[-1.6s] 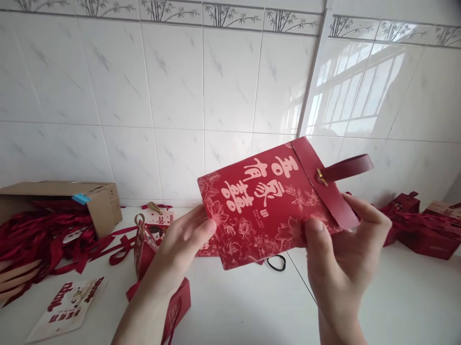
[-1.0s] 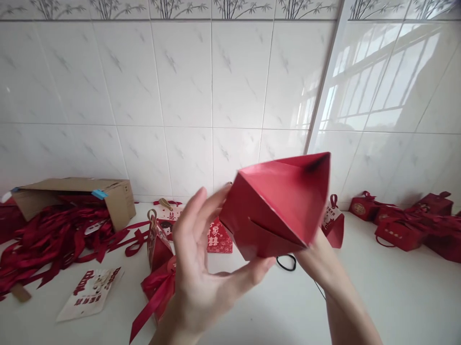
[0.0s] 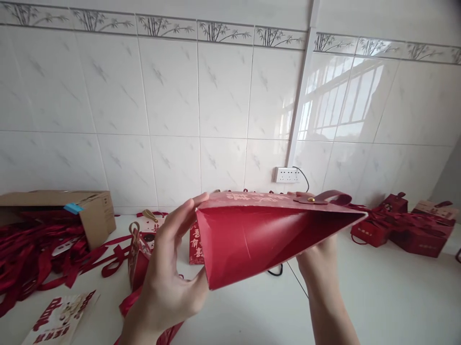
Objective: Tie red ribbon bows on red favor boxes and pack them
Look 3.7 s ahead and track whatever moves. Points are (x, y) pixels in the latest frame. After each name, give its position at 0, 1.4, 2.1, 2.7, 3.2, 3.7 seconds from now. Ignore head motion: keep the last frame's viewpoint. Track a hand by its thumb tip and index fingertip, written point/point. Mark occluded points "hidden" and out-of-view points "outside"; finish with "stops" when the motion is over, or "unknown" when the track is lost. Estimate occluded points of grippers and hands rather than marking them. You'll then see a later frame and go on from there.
red floral triangular gift box with strap: (263, 235) (253, 238) (266, 252) outside outside outside
left hand: (214, 252)/(189, 201) (216, 224)/(219, 239) (219, 274)/(216, 210) outside/(279, 294) outside (314, 334)/outside

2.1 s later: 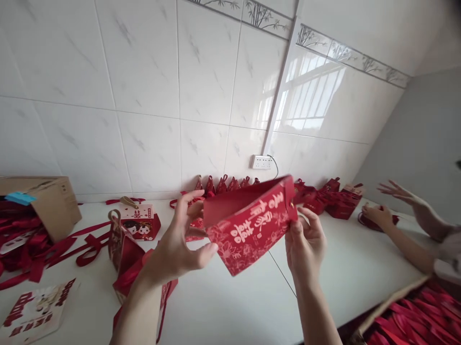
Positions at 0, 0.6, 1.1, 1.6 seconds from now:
red floral triangular gift box with strap: (251, 225) (317, 311) (314, 329) (335, 322)
left hand: (218, 244)/(211, 196) (267, 309)/(259, 252) (261, 285)/(273, 300) (277, 273)/(279, 282)
right hand: (294, 218)/(298, 216) (403, 327)/(391, 322) (377, 339)/(347, 340) outside/(390, 339)

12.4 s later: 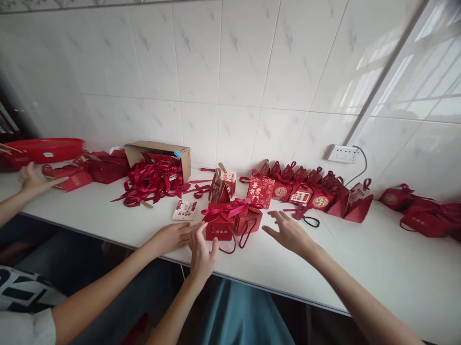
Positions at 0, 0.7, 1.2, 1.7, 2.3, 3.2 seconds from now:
red square favor box with ribbon bow and cord handle: (246, 220) (249, 226) (255, 230) stops
right hand: (264, 225)/(266, 216) (244, 227)/(255, 210) (251, 234)/(260, 217) stops

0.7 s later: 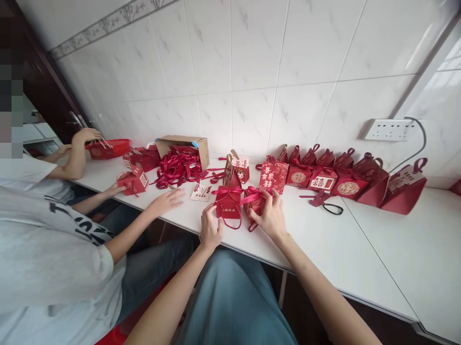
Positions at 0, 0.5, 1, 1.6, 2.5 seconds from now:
right hand: (249, 207)/(261, 191) (255, 212)/(266, 198) stops

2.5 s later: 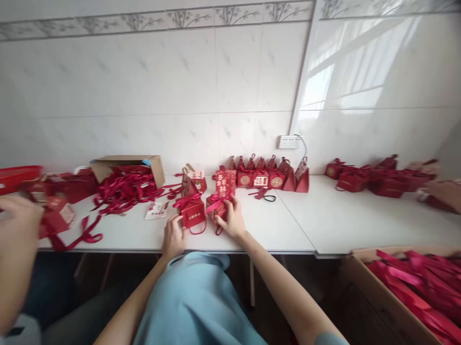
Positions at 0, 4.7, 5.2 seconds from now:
left hand: (184, 227)/(183, 216) (177, 231)/(178, 229) (178, 232)/(179, 232)

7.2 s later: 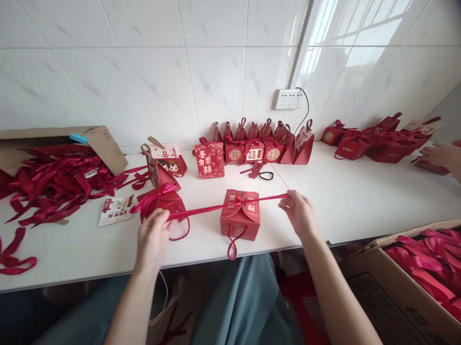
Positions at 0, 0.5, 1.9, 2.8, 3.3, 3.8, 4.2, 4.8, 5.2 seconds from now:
red square favor box with ribbon bow and cord handle: (241, 216) (223, 229) (227, 234) stops
left hand: (178, 211)/(171, 222) (118, 191)/(120, 198) (225, 220)/(222, 218) (214, 213)/(216, 216) (213, 214)/(215, 218) (212, 215)/(214, 218) (210, 212)/(211, 215) (217, 213)/(218, 216) (213, 214)/(215, 215)
right hand: (278, 189)/(282, 200) (302, 159)/(302, 173) (227, 216)/(224, 220) (231, 215)/(230, 219) (227, 219)/(230, 221) (228, 222)/(235, 222) (226, 213)/(234, 221) (227, 221)/(242, 224) (225, 220)/(242, 224)

